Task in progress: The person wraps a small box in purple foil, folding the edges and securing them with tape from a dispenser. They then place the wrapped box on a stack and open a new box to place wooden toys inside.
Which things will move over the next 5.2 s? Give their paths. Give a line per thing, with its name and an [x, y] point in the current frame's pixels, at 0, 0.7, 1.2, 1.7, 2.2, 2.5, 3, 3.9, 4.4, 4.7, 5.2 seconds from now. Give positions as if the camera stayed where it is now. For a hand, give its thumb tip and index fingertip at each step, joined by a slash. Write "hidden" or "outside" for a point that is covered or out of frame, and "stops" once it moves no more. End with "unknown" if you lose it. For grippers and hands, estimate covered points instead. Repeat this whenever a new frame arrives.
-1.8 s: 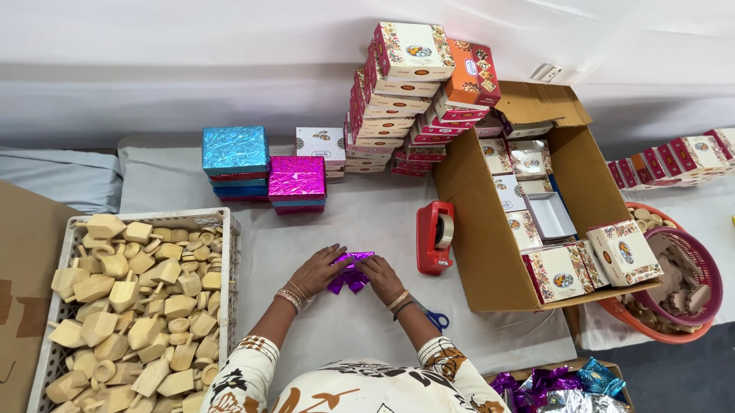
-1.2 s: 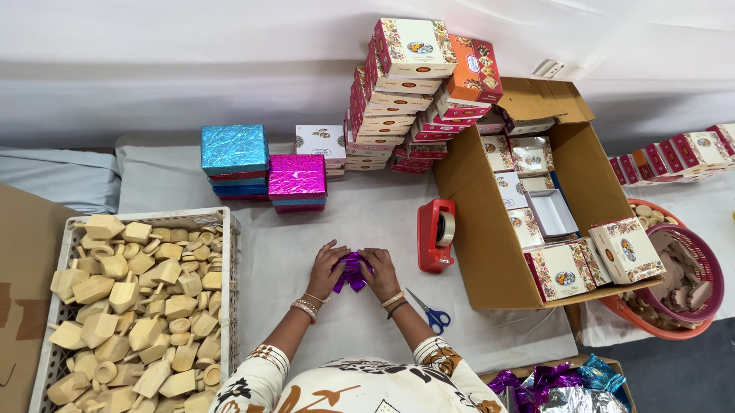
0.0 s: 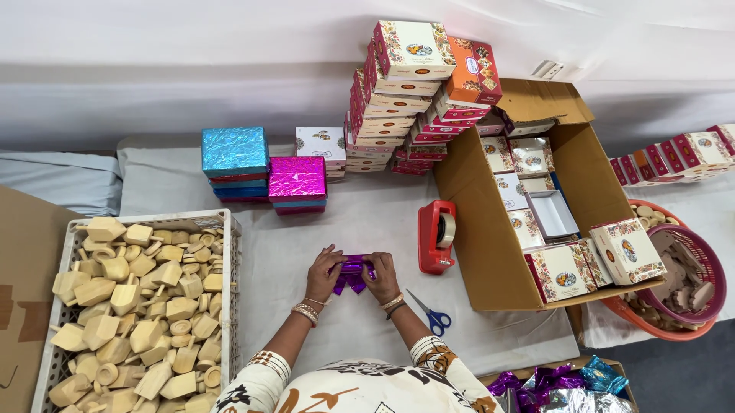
right hand: [365, 265]/[364, 256] [369, 264]/[368, 258] [363, 265]/[366, 257] [361, 264]/[359, 257] [361, 271]/[357, 261] [363, 275]/[357, 263] [369, 278]/[360, 267] [445, 253]/[449, 255] [446, 253]/[444, 254] [444, 257]/[445, 253] [448, 261]/[448, 259]

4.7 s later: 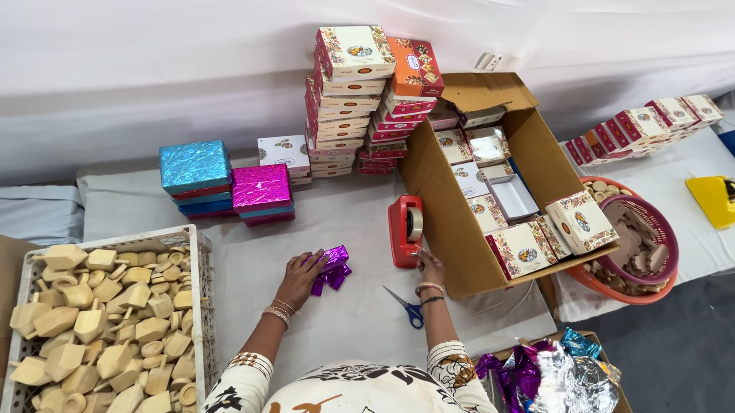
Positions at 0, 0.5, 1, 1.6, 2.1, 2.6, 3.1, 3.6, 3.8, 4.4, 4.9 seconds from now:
right hand: [421, 251]/[422, 247] [426, 254]/[425, 253] [422, 262]/[423, 260] [421, 259]/[420, 260] [419, 260]/[419, 261] [400, 283]/[400, 281] [344, 260]/[345, 260] [338, 257]/[341, 256] [339, 259]/[350, 240] stops

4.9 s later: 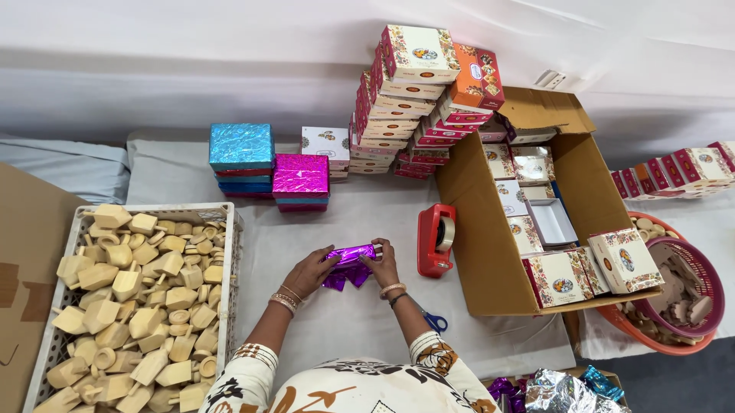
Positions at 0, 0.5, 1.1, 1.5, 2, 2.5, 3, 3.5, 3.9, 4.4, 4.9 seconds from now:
left hand: [330, 269]/[340, 256] [340, 273]/[343, 258] [342, 279]/[346, 265] [343, 275]/[347, 257] [346, 268]/[348, 254] [340, 270]/[344, 258] [336, 273]/[343, 259] [334, 274]/[341, 262] [331, 282]/[333, 269] [343, 286]/[342, 263] [330, 281]/[336, 267]
right hand: [360, 256]/[373, 240] [427, 266]/[432, 261] [449, 260]/[453, 257] [370, 265]/[375, 260] [357, 270]/[355, 259] [356, 279]/[351, 263] [363, 264]/[357, 255] [355, 265]/[347, 251] [355, 266]/[345, 252] stops

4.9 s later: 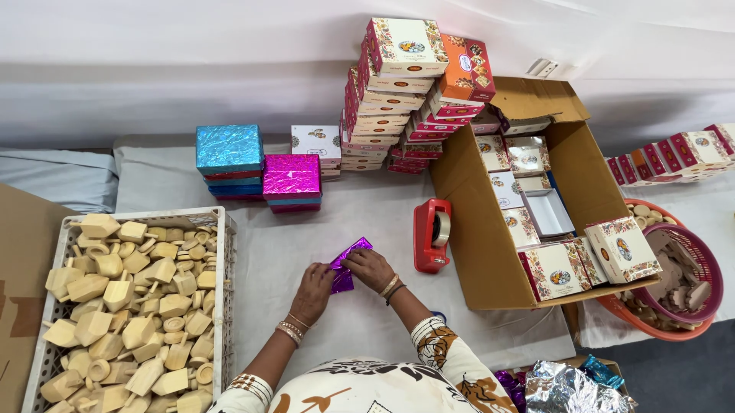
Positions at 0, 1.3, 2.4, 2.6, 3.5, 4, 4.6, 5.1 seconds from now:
left hand: [327, 284]/[333, 269] [329, 287]/[340, 266] [324, 274]/[340, 258] [322, 270]/[336, 257] [330, 262]/[323, 253] [334, 255]/[329, 243] [329, 263]/[332, 257] [326, 270]/[330, 258]
right hand: [349, 268]/[342, 260] [354, 277]/[345, 269] [368, 262]/[360, 247] [370, 261]/[360, 246] [348, 251]/[345, 244] [344, 254]/[344, 248] [344, 260]/[342, 251] [353, 265]/[342, 254]

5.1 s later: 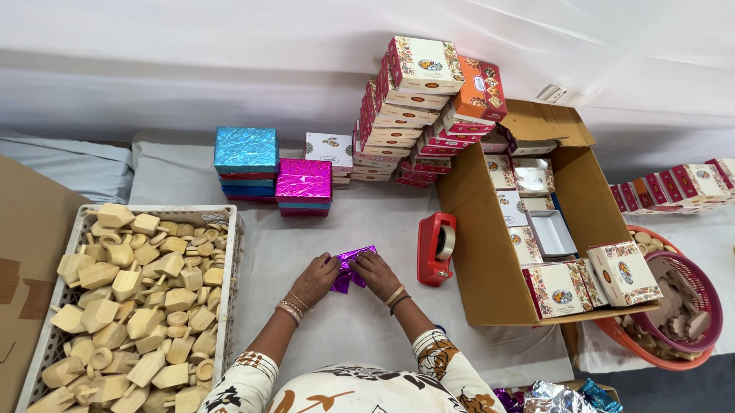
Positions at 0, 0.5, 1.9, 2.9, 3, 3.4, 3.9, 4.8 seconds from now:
right hand: [360, 272]/[350, 260] [359, 276]/[351, 263] [451, 272]/[451, 271] [447, 280]/[447, 277] [446, 280]/[446, 278] [444, 281]/[443, 280] [443, 280]/[443, 280] [379, 300]/[381, 298]

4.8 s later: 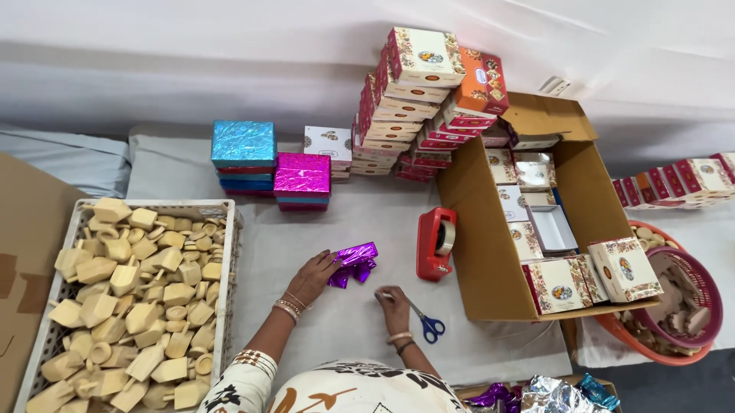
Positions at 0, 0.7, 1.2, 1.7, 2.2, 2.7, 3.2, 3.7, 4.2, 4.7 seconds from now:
small box in purple foil: [353, 260] [348, 261] [350, 261] [354, 263] [355, 256] [351, 257] [347, 257] [364, 250] [350, 260] [348, 266]
left hand: [325, 271]/[339, 259] [326, 272]/[337, 261] [343, 269]/[339, 249] [346, 270]/[339, 252] [354, 287]/[360, 272] [338, 273]/[336, 268] [335, 271]/[330, 254] [362, 277]/[341, 252] [345, 278]/[339, 250] [338, 271]/[339, 252]
right hand: [377, 295]/[379, 292] [344, 259]/[348, 258] [345, 259]/[364, 241] [377, 257]/[377, 262] [369, 266]/[365, 264] [367, 274]/[370, 262] [366, 264]/[369, 248] [365, 266]/[379, 257] [341, 301]/[352, 273] [361, 275]/[374, 237]

